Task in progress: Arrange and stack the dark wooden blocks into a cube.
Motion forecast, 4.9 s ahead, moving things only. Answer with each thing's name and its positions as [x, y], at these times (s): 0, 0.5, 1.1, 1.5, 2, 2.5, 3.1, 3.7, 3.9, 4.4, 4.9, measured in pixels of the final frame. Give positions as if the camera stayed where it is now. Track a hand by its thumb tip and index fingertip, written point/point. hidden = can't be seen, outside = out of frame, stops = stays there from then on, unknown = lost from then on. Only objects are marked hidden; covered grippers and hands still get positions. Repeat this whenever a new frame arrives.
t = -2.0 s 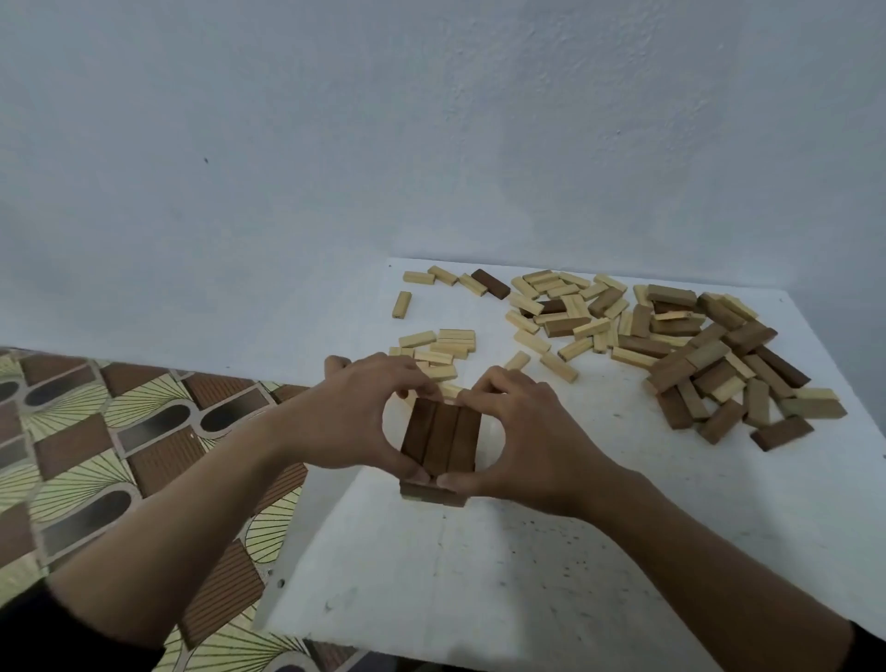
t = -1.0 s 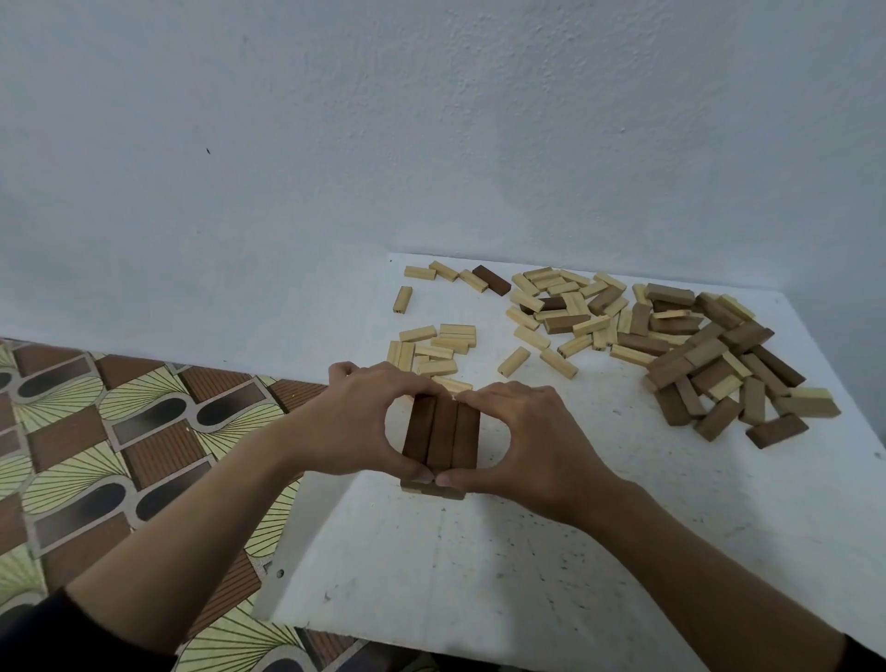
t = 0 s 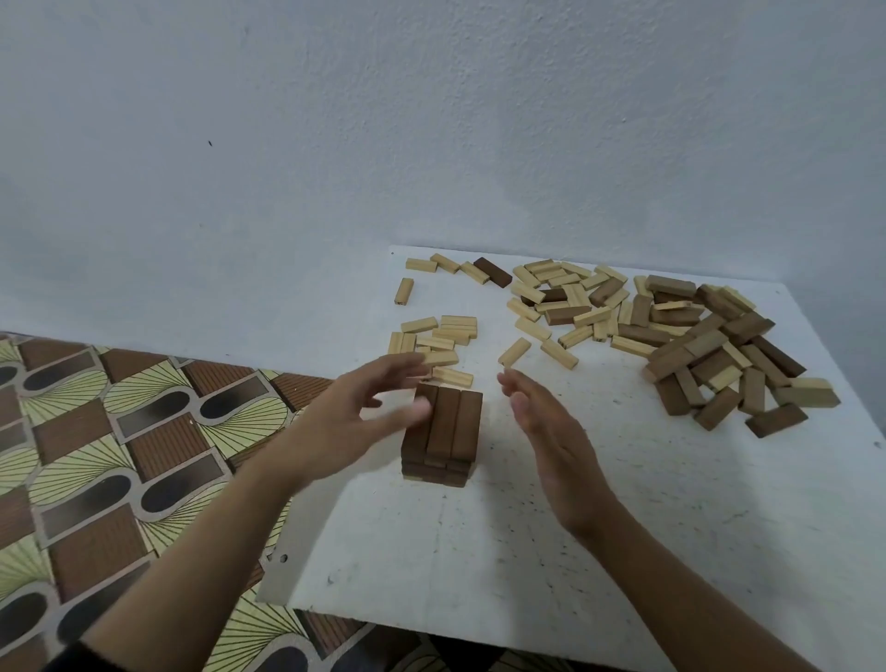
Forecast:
dark reddish-brown wooden block: [491, 272] [491, 272] [491, 272] [491, 272] [491, 272] [491, 272] [491, 272] [497, 271] [495, 272] [499, 283] [528, 364]
left hand: [433, 397]/[432, 357] [388, 429]/[406, 391] [393, 436]/[414, 394] [395, 438]/[412, 396] [387, 427]/[401, 390] [381, 371]/[407, 372] [481, 303]/[484, 274] [482, 287]/[504, 263] [491, 298]/[506, 266] [502, 285]/[497, 278] [543, 351]/[531, 347]
right hand: [510, 401]/[497, 366] [489, 449]/[495, 397] [466, 448]/[484, 399] [465, 450]/[487, 399] [491, 442]/[501, 390] [512, 393]/[495, 389] [540, 322]/[539, 300] [536, 317]/[521, 312] [550, 307]/[532, 290] [558, 313]/[543, 302] [560, 302]/[553, 302]

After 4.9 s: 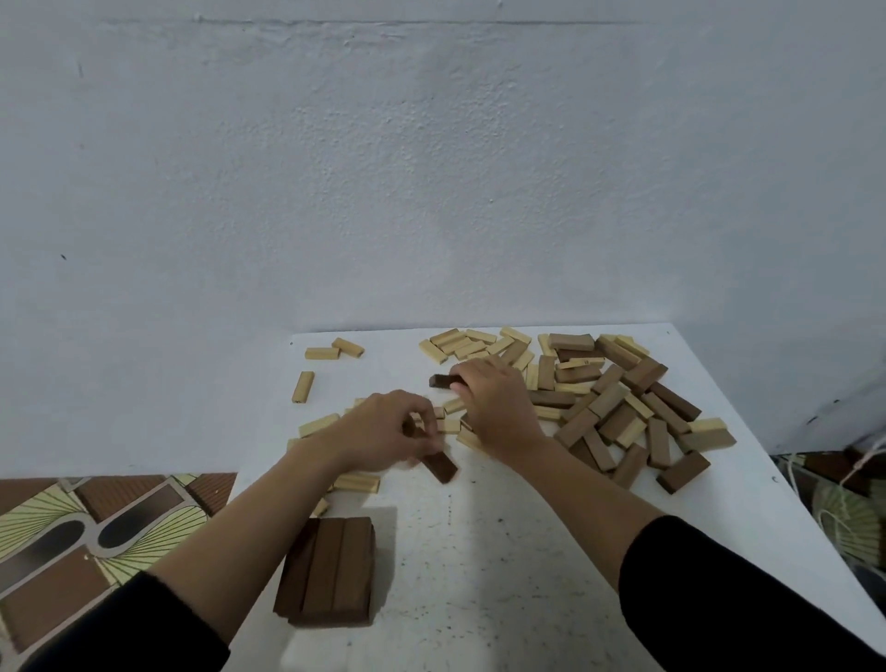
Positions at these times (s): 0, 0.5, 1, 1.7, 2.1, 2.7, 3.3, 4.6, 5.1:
dark reddish-brown wooden block: [433, 459] [467, 513] [469, 529] [463, 508] [472, 507] [478, 509] [497, 510] [503, 510] [504, 506]
very dark brown wooden block: [448, 381] [505, 495] [505, 509] [502, 506] [500, 511] [494, 513] [509, 529] stops
tan-brown wooden block: [576, 428] [576, 428] [573, 433] [520, 494] [514, 501] [513, 515] [520, 546] [511, 553] [512, 550]
left hand: [445, 444]/[433, 440] [463, 495]/[471, 475] [501, 496]/[499, 473] [517, 567]/[501, 491] [498, 555]/[481, 484] [504, 554]/[479, 468] [511, 554]/[509, 496] [497, 560]/[461, 512] [497, 558]/[461, 507]
right hand: [462, 381]/[456, 380] [504, 483]/[499, 455] [572, 454]/[556, 422] [540, 531]/[512, 511] [519, 524]/[508, 489] [497, 558]/[497, 481] [518, 572]/[536, 509] [533, 559]/[532, 496] [531, 559]/[534, 495]

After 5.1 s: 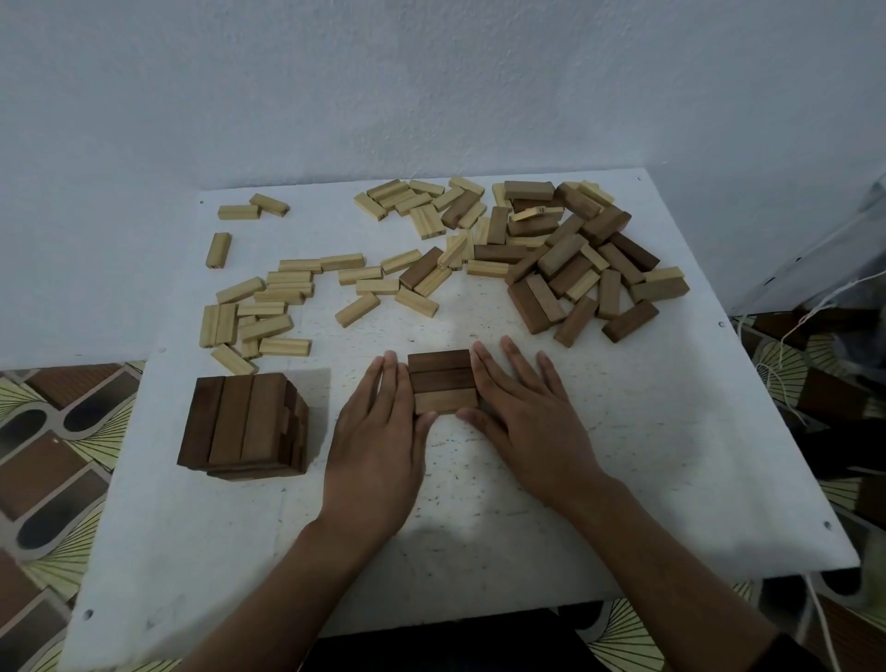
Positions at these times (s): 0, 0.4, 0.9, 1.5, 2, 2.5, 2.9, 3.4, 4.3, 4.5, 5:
left hand: [430, 408]/[398, 365] [428, 407]/[400, 362] [442, 414]/[395, 327] [437, 412]/[415, 355] [431, 408]/[413, 357] [432, 409]/[413, 359] [440, 422]/[402, 332] [441, 413]/[418, 340] [441, 415]/[417, 351] [440, 415]/[415, 346] [439, 414]/[410, 340]
right hand: [463, 406]/[473, 350] [464, 405]/[471, 346] [461, 406]/[479, 318] [466, 398]/[472, 344] [469, 395]/[472, 346] [468, 398]/[471, 347] [456, 418]/[476, 326] [452, 411]/[454, 337] stops

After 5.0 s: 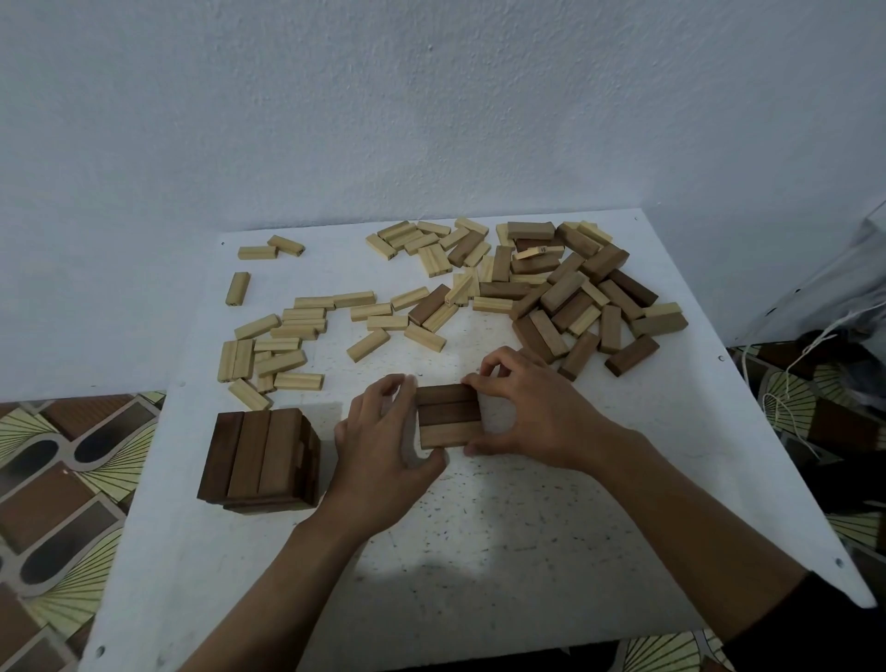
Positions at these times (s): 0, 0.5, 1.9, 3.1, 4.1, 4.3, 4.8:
dark reddish-brown wooden block: [447, 394] [453, 402] [262, 391] [244, 418] stops
very dark brown wooden block: [448, 413] [456, 421] [262, 417] [242, 444] stops
tan-brown wooden block: [450, 434] [460, 442] [260, 449] [242, 474] stops
left hand: [447, 448]/[418, 374] [455, 458]/[435, 385] [237, 484]/[247, 384] [218, 504]/[239, 406] [232, 509]/[252, 409] [228, 507]/[244, 380] [134, 433]/[204, 405]
right hand: [458, 445]/[457, 368] [467, 451]/[460, 380] [271, 476]/[290, 373] [227, 504]/[267, 398] [234, 503]/[273, 394] [231, 497]/[265, 372] [315, 435]/[309, 393]

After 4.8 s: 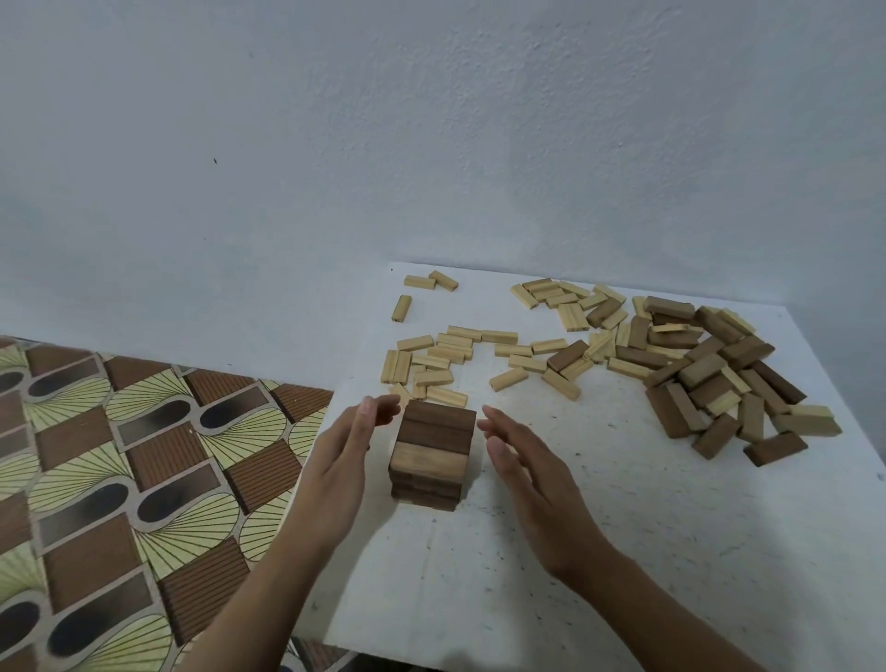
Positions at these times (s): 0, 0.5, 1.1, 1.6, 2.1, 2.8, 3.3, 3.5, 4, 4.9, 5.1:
left hand: [364, 403]/[403, 395] [352, 435]/[401, 398] [355, 443]/[400, 400] [363, 445]/[409, 405] [386, 451]/[409, 408] [374, 442]/[393, 403] [350, 438]/[390, 426] [355, 462]/[394, 431] [366, 474]/[404, 448] [373, 475]/[415, 463] [373, 474]/[412, 463]
right hand: [494, 442]/[479, 406] [480, 461]/[479, 407] [462, 465]/[485, 399] [451, 472]/[480, 401] [455, 469]/[482, 402] [472, 466]/[480, 407] [483, 473]/[475, 430] [475, 486]/[477, 436] [454, 514]/[443, 451] [449, 519]/[453, 449] [450, 519]/[453, 449]

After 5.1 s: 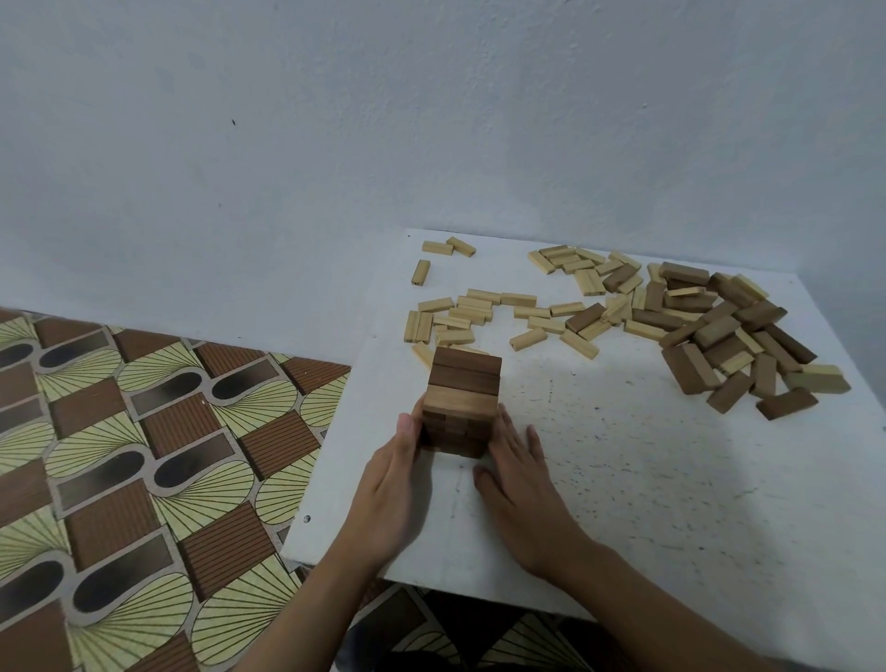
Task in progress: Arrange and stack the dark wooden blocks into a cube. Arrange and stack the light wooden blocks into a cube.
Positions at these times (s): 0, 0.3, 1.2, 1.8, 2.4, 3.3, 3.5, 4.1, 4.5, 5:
brown wooden block: [584, 319] [584, 319] [584, 319] [584, 319] [593, 309] [612, 400] [605, 429] [597, 428] stops
brown wooden block: [659, 320] [659, 320] [659, 320] [659, 320] [652, 315] [655, 405] [631, 421] [624, 419] [616, 419] [616, 431]
dark brown wooden block: [682, 370] [682, 370] [682, 370] [682, 370] [682, 370] [682, 370] [682, 370] [668, 386] [633, 433] [631, 435]
left hand: [412, 412]/[451, 401] [413, 415]/[450, 400] [517, 274]/[539, 275] [616, 375]/[613, 343] [599, 332]/[595, 308] [630, 386]/[630, 373] [628, 413]/[625, 407] [634, 452]/[634, 407] [642, 464]/[624, 389] [626, 465]/[619, 387]
right hand: [479, 462]/[480, 400] [482, 461]/[478, 399] [603, 339]/[584, 343] [664, 361]/[651, 345] [652, 329]/[643, 314] [654, 401]/[660, 376] [635, 409]/[635, 392] [677, 401]/[664, 384] [639, 436]/[630, 396] [621, 463]/[607, 397]

